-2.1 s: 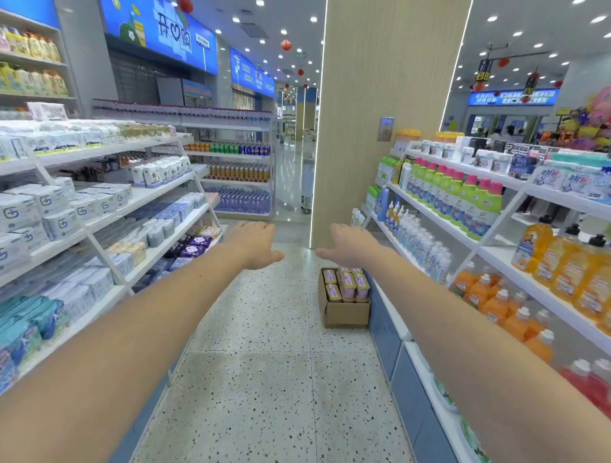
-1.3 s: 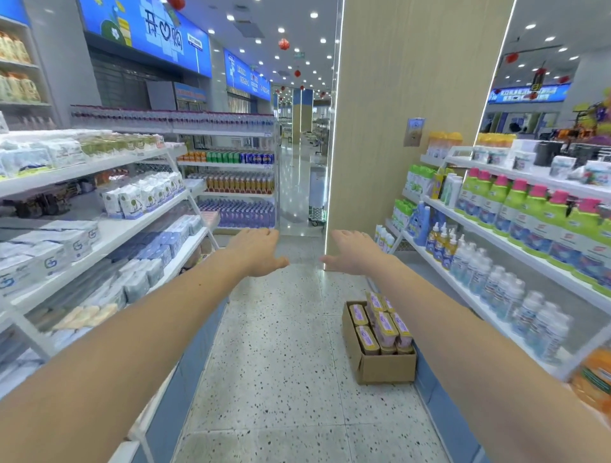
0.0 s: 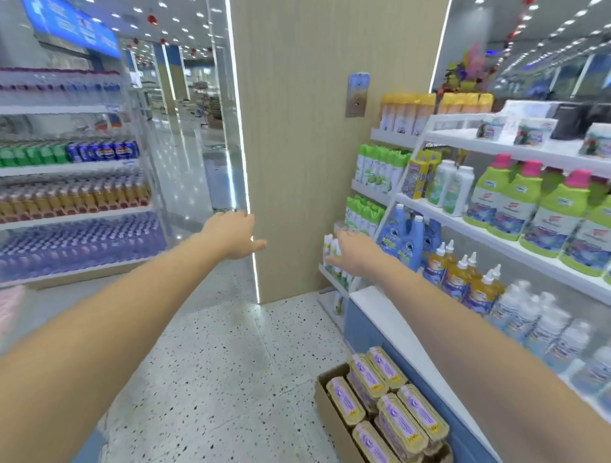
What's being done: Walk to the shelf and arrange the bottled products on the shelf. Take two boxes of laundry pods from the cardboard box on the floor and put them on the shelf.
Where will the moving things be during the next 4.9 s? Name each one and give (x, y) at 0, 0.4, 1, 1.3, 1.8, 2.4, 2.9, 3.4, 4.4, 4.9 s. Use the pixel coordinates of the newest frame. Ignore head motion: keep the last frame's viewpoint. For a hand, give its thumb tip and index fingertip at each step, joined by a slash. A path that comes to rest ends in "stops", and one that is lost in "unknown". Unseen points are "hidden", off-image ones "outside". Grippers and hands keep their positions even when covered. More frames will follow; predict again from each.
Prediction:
purple Liby laundry pod tub with gold lid: (368, 377) (368, 377) (368, 377) (368, 377) (368, 377) (368, 377) (366, 377) (365, 375) (403, 329) (408, 329)
purple Liby laundry pod tub with gold lid: (401, 426) (401, 426) (401, 426) (401, 426) (401, 426) (401, 426) (400, 425) (398, 421) (440, 367) (448, 365)
left hand: (270, 239)/(254, 217) (336, 229)/(328, 211) (412, 225)/(412, 212) (422, 240)/(426, 231) (387, 302)/(392, 293) (360, 358)/(358, 351) (359, 361)/(356, 364) (358, 357)/(354, 362) (395, 312)/(393, 314) (403, 310)/(400, 315)
right hand: (327, 256)/(340, 237) (378, 249)/(392, 238) (453, 258)/(472, 256) (461, 270)/(486, 269) (428, 342)/(449, 346) (416, 428)/(437, 443) (418, 440)/(417, 451) (421, 437)/(416, 449) (467, 375)/(471, 386) (478, 373)/(484, 386)

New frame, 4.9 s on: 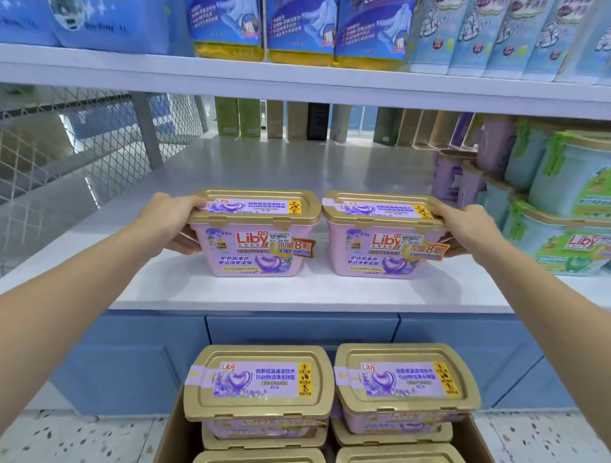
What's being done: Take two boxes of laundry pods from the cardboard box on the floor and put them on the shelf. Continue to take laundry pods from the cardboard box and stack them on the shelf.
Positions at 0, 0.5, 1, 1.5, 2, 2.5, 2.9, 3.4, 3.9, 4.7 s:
purple Liby laundry pod tub with gold lid: (254, 234) (251, 244) (251, 244) (251, 244) (251, 244) (251, 244) (251, 244) (251, 244) (251, 244) (297, 219)
purple Liby laundry pod tub with gold lid: (382, 235) (389, 245) (389, 245) (389, 245) (389, 245) (389, 245) (389, 245) (389, 245) (389, 245) (412, 223)
purple Liby laundry pod tub with gold lid: (259, 389) (259, 389) (259, 389) (264, 390) (249, 352) (222, 182) (244, 159) (249, 168) (245, 168) (285, 157)
purple Liby laundry pod tub with gold lid: (405, 386) (405, 386) (405, 386) (402, 387) (429, 346) (448, 186) (413, 168) (395, 174) (400, 170) (422, 163)
left hand: (205, 203)/(203, 222) (195, 237)/(191, 245) (206, 404)/(182, 379) (215, 383)/(220, 403) (180, 347)/(192, 371) (123, 150)/(142, 179) (165, 122)/(177, 160) (173, 110)/(192, 149) (231, 222)/(195, 195) (291, 229)/(265, 211)
right hand: (427, 203)/(432, 223) (450, 241)/(461, 236) (459, 392)/(473, 372) (448, 368)/(453, 397) (501, 323)/(504, 361) (542, 142)/(527, 181) (497, 128)/(492, 158) (456, 122)/(454, 165) (433, 204)/(456, 189) (409, 236)/(435, 216)

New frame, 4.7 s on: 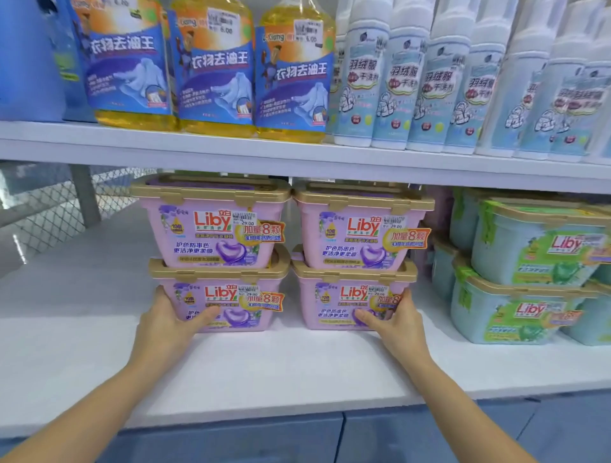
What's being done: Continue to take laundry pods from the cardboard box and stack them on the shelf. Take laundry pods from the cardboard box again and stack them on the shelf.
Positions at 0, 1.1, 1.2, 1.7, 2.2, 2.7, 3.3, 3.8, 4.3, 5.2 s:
purple Liby laundry pod tub with gold lid: (221, 296) (283, 257) stops
purple Liby laundry pod tub with gold lid: (353, 295) (379, 259) (379, 259) stops
purple Liby laundry pod tub with gold lid: (214, 223) (275, 199) (277, 201) (286, 203) stops
purple Liby laundry pod tub with gold lid: (363, 227) (388, 204) stops
purple Liby laundry pod tub with gold lid: outside outside outside outside outside outside outside outside (144, 405) (172, 326)
purple Liby laundry pod tub with gold lid: outside outside outside outside outside outside outside outside (373, 367) (338, 316)
left hand: (220, 305)/(191, 283) (276, 269)/(247, 253) (277, 268)/(242, 250) (228, 335)/(206, 300) outside outside outside outside (38, 364)/(41, 404) (107, 290)/(108, 320)
right hand: (354, 308)/(382, 283) (382, 272)/(411, 258) (390, 272)/(417, 263) (386, 331)/(398, 307) outside outside outside outside (435, 328)/(445, 356) (390, 279)/(396, 298)

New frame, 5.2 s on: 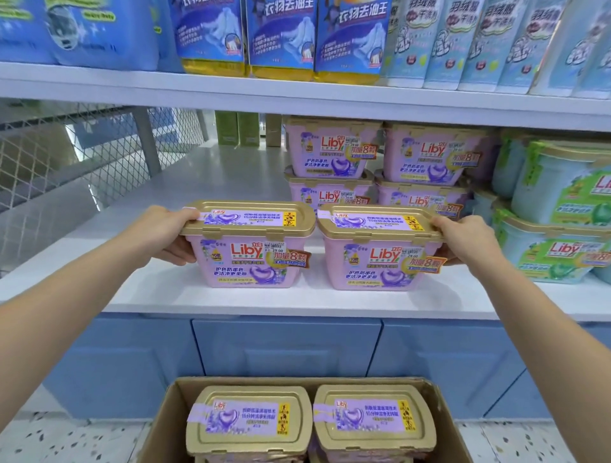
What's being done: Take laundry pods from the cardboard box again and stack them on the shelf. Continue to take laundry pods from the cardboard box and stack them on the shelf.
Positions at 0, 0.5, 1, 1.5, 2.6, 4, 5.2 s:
purple Liby laundry pod tub with gold lid: (248, 243) (247, 249) (247, 249) (247, 249) (247, 249) (247, 249) (248, 258)
purple Liby laundry pod tub with gold lid: (249, 421) (249, 421) (249, 421) (249, 427) (235, 400) (244, 173) (248, 181)
purple Liby laundry pod tub with gold lid: (373, 419) (373, 419) (373, 419) (373, 426) (398, 424) (396, 182) (401, 180)
left hand: (198, 214)/(200, 237) (177, 225)/(185, 246) (200, 413)/(191, 410) (209, 421)/(207, 429) (173, 368)/(172, 399) (185, 139)/(183, 169) (232, 271)/(205, 263)
right hand: (430, 216)/(433, 234) (443, 224)/(438, 262) (433, 406)/(440, 406) (413, 412)/(422, 433) (458, 373)/(484, 418) (457, 137)/(459, 170) (385, 274)/(403, 270)

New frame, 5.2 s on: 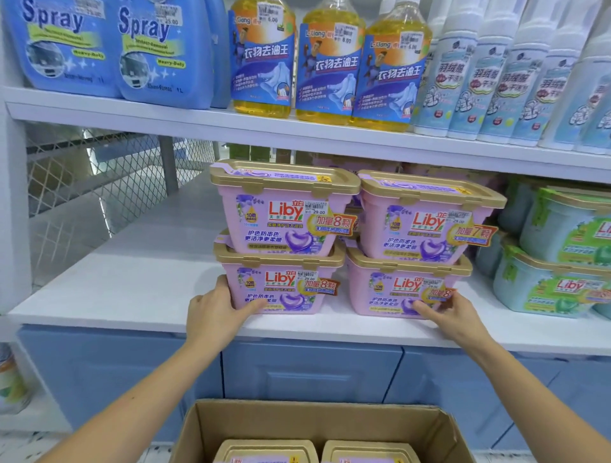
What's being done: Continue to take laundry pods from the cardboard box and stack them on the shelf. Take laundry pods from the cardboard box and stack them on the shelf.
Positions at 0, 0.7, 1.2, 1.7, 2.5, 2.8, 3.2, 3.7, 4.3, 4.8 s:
purple Liby laundry pod tub with gold lid: (279, 282) (175, 255) (143, 226) (164, 215) stops
purple Liby laundry pod tub with gold lid: (406, 285) (291, 259) (245, 231) (255, 220) stops
purple Liby laundry pod tub with gold lid: (284, 210) (169, 188) (135, 166) (156, 161) stops
purple Liby laundry pod tub with gold lid: (427, 218) (300, 197) (247, 178) (258, 172) stops
left hand: (264, 294)/(235, 285) (161, 271)/(139, 256) (135, 242)/(123, 228) (153, 231)/(144, 220) (150, 229)/(121, 218) (168, 260)/(150, 242) (190, 419)/(178, 370) outside outside outside
right hand: (407, 303)/(421, 299) (301, 276)/(316, 271) (254, 244)/(277, 245) (266, 232)/(282, 231) (291, 258)/(308, 241) (312, 281)/(329, 258) (392, 366)/(410, 330) outside outside outside

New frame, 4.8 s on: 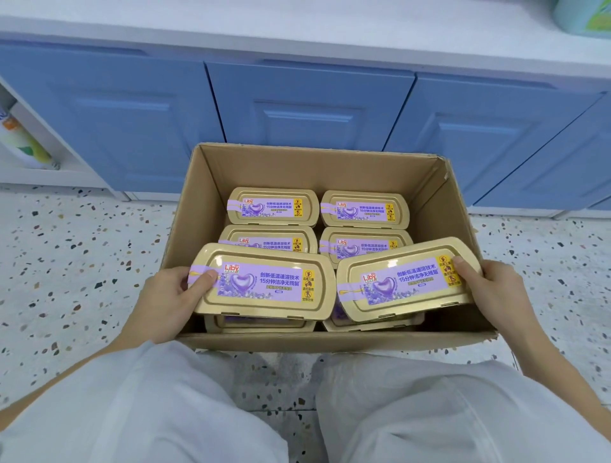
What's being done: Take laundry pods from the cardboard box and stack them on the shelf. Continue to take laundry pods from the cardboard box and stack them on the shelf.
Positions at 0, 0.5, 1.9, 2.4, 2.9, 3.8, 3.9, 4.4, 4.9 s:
purple Liby laundry pod tub with gold lid: (262, 284) (225, 129) outside outside stops
purple Liby laundry pod tub with gold lid: (407, 281) (443, 92) outside outside stops
purple Liby laundry pod tub with gold lid: (267, 240) (267, 240) (267, 240) (267, 240) (267, 240) (268, 247) (272, 244) (266, 167) outside
purple Liby laundry pod tub with gold lid: (365, 242) (365, 242) (365, 242) (365, 242) (365, 242) (368, 247) (373, 243) (421, 176) outside
left hand: (216, 265)/(212, 287) (143, 84)/(143, 123) outside (174, 9)/(165, 9) (235, 234)/(219, 228) (234, 239)/(233, 249) (236, 232)/(234, 244) (211, 143)/(211, 168) outside
right hand: (456, 253)/(471, 287) (516, 45)/(507, 106) outside (501, 34)/(505, 30) (406, 233)/(418, 228) (402, 243)/(404, 260) (409, 238)/(415, 257) (484, 159)/(492, 197) outside

